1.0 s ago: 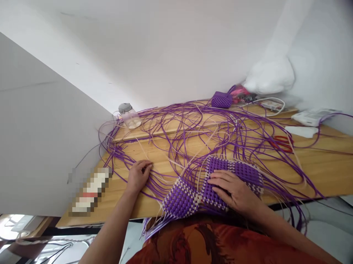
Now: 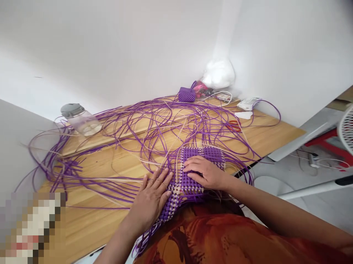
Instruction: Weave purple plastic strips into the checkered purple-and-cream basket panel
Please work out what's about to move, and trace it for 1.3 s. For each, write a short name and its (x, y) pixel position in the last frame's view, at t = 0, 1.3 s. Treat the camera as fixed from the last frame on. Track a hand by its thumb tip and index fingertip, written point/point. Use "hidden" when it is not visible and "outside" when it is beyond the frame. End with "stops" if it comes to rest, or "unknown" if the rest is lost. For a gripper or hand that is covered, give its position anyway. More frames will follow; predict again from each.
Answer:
checkered purple-and-cream woven panel: (189, 176) (187, 160)
left hand: (169, 193)/(174, 175) (173, 176)/(178, 164)
right hand: (190, 176)/(184, 173) (184, 166)/(184, 148)

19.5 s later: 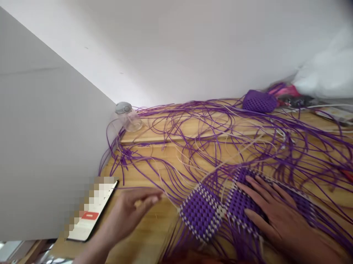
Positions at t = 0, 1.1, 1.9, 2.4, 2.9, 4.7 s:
checkered purple-and-cream woven panel: (243, 205) (243, 205) (243, 205) (243, 205) (235, 214) (231, 213)
bunch of long purple plastic strips: (212, 161) (212, 161) (212, 161) (212, 161) (212, 161) (234, 148)
left hand: (155, 195)/(160, 190) (184, 252)/(197, 228) (211, 237)/(209, 199) (205, 210)/(196, 174) (209, 218)/(212, 212) (210, 214)/(214, 211)

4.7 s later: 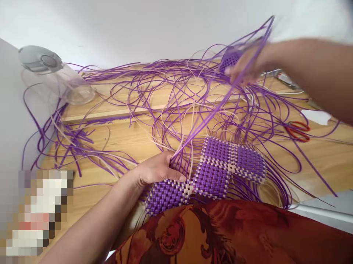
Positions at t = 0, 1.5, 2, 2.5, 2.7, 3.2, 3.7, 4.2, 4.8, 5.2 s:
checkered purple-and-cream woven panel: (207, 176) (212, 176) (207, 178) (203, 169) (203, 177) (206, 185) (203, 185) (203, 180) (207, 183) (204, 179)
bunch of long purple plastic strips: (215, 110) outside (285, 91) (189, 109) (186, 123) (186, 130) (184, 137) (196, 136) stops
long cream plastic strip: (192, 150) (192, 150) (192, 150) (192, 150) (192, 150) (204, 141) (214, 142) (208, 134) (214, 137) (210, 136)
left hand: (188, 182)/(191, 178) (190, 185)/(193, 181) (188, 183)/(191, 180) (186, 178)/(186, 177) (187, 180)/(187, 176) (187, 192)/(185, 182) (190, 191)/(189, 182) (185, 178)/(178, 164) (187, 192)/(184, 160) (186, 187)/(178, 155)

